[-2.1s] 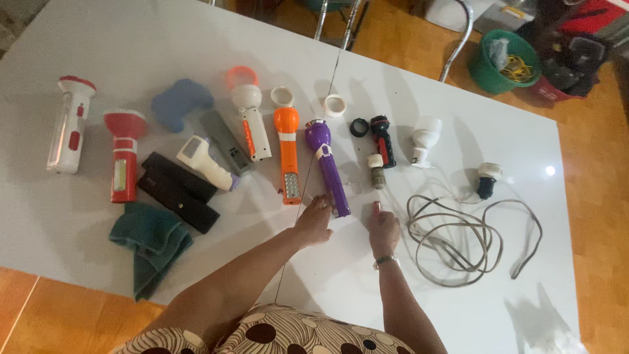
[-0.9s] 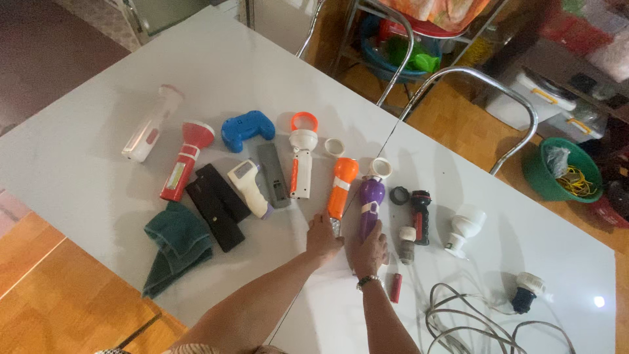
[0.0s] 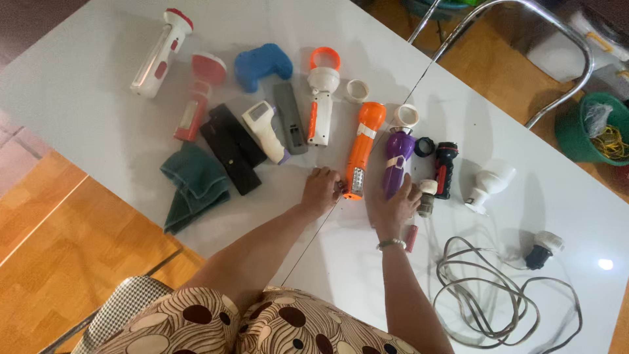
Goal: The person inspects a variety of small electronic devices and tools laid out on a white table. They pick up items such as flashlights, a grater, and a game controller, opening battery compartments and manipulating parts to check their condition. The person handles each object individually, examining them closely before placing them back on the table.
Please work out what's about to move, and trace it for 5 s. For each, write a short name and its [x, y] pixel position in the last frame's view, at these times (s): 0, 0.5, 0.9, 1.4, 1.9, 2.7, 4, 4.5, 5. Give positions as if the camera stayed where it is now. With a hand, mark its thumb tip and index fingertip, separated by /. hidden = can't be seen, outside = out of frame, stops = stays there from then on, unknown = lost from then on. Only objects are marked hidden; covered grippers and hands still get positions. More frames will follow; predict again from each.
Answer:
small dark red battery: [341, 185] [334, 203] [322, 189] [361, 213] [412, 225] hidden [411, 251] stops
left hand: [338, 192]/[338, 179] [330, 204]/[329, 201] [321, 194]/[316, 191] [361, 215]/[358, 208] [407, 253]/[409, 242] [373, 207]/[371, 205] [242, 136]/[242, 136] [229, 145]/[219, 123] [232, 152]/[218, 129]
right hand: [379, 190]/[409, 175] [352, 192]/[369, 179] [340, 197]/[360, 180] [366, 222]/[376, 203] [425, 249]/[421, 251] [393, 228]/[404, 220] [284, 142]/[300, 125] [270, 135]/[277, 123] [240, 193]/[259, 161]

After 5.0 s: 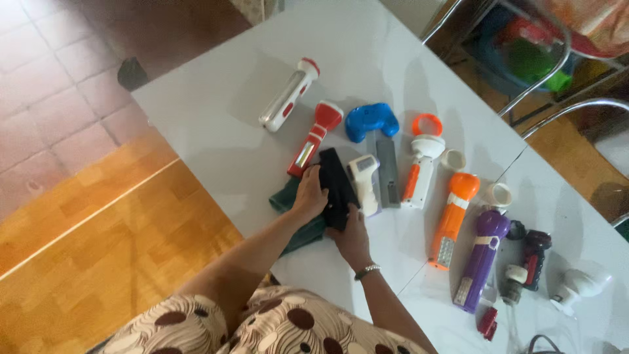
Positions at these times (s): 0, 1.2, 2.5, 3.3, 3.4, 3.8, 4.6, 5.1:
large black remote control: [334, 202] [582, 214] outside [606, 226] [584, 229] [542, 255] [531, 265] [528, 264]
left hand: [325, 190]/[317, 166] [571, 182]/[566, 183] outside [588, 205]/[579, 188] [566, 213]/[557, 199] [495, 218]/[506, 223] [539, 221]/[539, 240] [539, 220]/[536, 229]
right hand: [328, 232]/[350, 205] [524, 267]/[520, 230] [569, 294]/[566, 263] [564, 280]/[560, 255] [568, 272]/[562, 247] [590, 255]/[574, 236] [537, 222]/[560, 206] [526, 211]/[567, 194]

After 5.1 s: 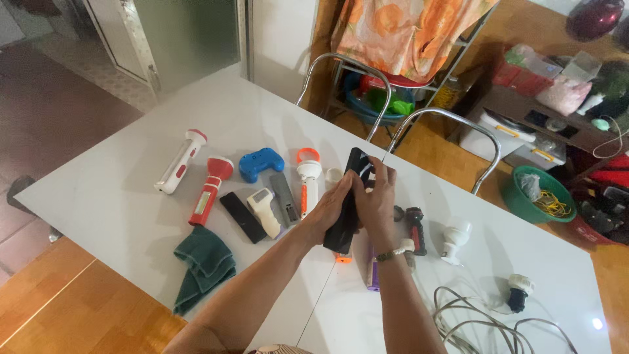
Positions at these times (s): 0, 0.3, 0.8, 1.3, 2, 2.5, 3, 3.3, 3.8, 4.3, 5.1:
large black remote control: [347, 202] [348, 202] [348, 203] [349, 204] [350, 206] [352, 208] [348, 209] [345, 210] [314, 215] [284, 233] [316, 211]
small black battery cover: hidden hidden hidden hidden hidden hidden hidden [384, 181] [342, 236] [320, 257] [311, 254]
left hand: [347, 173]/[364, 185] [347, 174]/[364, 192] [345, 174]/[367, 197] [347, 178]/[364, 194] [351, 179]/[367, 201] [350, 180]/[365, 202] [344, 181]/[362, 202] [340, 183]/[359, 205] [314, 196]/[323, 203] [292, 218]/[296, 221] [334, 208]/[334, 216]
right hand: [353, 175]/[371, 157] [354, 175]/[371, 157] [352, 177]/[375, 166] [355, 176]/[382, 160] [359, 173]/[378, 164] [359, 172]/[378, 165] [355, 173]/[376, 170] [372, 171]/[382, 172] [341, 220]/[337, 224] [317, 245]/[316, 240] [350, 186]/[343, 178]

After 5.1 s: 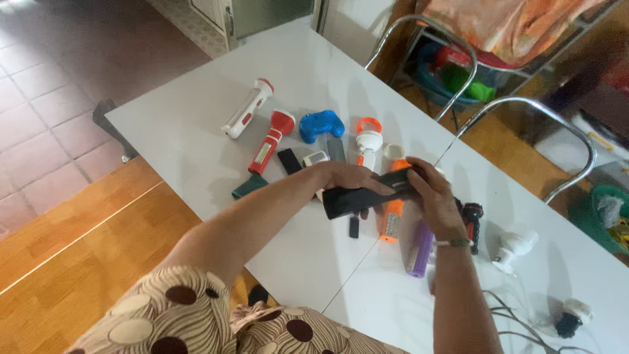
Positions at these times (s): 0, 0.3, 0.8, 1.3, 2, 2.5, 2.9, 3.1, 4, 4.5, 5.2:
large black remote control: [370, 193] [392, 175] [441, 122] [472, 119] [474, 123] [466, 131] [465, 130] [464, 130] [441, 125] stops
red and silver battery: hidden [423, 186] [452, 158] [464, 161] hidden hidden hidden hidden hidden hidden hidden
left hand: [392, 194]/[387, 201] [415, 169]/[413, 132] [428, 112]/[445, 120] [469, 103]/[486, 130] [475, 107]/[474, 138] [467, 116]/[468, 146] [466, 118]/[466, 143] [464, 119]/[468, 142] [441, 107]/[447, 133] [442, 113]/[444, 141] [438, 116]/[444, 143]
right hand: [412, 173]/[405, 164] [443, 180]/[434, 174] [474, 173]/[459, 163] [479, 182]/[492, 177] [469, 168]/[477, 154] [454, 171]/[463, 159] [460, 166]/[463, 162] [455, 164]/[460, 161] [427, 160]/[445, 147] [427, 156]/[442, 152] [429, 151]/[441, 156]

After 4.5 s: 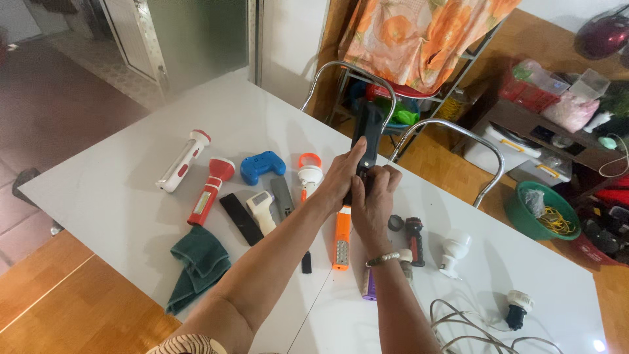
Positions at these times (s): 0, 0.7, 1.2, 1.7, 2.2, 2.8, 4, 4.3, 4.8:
large black remote control: [365, 150] [364, 153] [365, 151] [359, 134] [357, 132] [360, 134] [340, 211] [354, 204] [354, 205]
red and silver battery: hidden hidden hidden [363, 166] [365, 166] [366, 171] [369, 187] [372, 172] hidden
left hand: [360, 140]/[369, 163] [359, 143]/[371, 165] [360, 140]/[371, 165] [347, 119]/[374, 142] [352, 125]/[368, 141] [355, 130]/[371, 143] [355, 184]/[364, 207] [354, 176]/[367, 178] [354, 174]/[372, 178]
right hand: [356, 179]/[369, 173] [357, 174]/[369, 177] [356, 177]/[371, 175] [361, 211]/[363, 208] [370, 191]/[361, 185] [372, 192]/[361, 190] [383, 169]/[370, 167] [373, 185]/[378, 176] [371, 179]/[376, 165]

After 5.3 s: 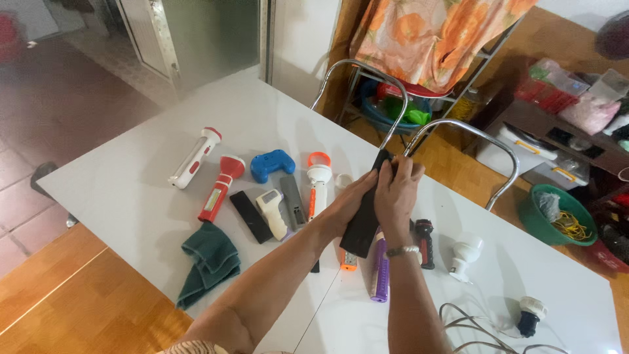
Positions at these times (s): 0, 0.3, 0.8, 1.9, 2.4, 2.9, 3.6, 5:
large black remote control: [367, 205] [367, 205] [365, 203] [358, 222] [331, 245] [329, 242] [368, 186] [363, 170]
red and silver battery: hidden hidden hidden [395, 214] [367, 279] [360, 277] [334, 285] [334, 285]
left hand: [373, 172]/[388, 174] [373, 171]/[388, 175] [369, 171]/[380, 173] [368, 198]/[375, 205] [341, 222]/[346, 228] [338, 217]/[345, 226] [365, 152]/[385, 159] [348, 139]/[372, 134]
right hand: [386, 164]/[394, 163] [386, 163]/[393, 164] [384, 165]/[393, 167] [402, 208]/[400, 207] [362, 283]/[364, 277] [359, 277]/[363, 277] [404, 175]/[414, 170] [367, 181]/[390, 164]

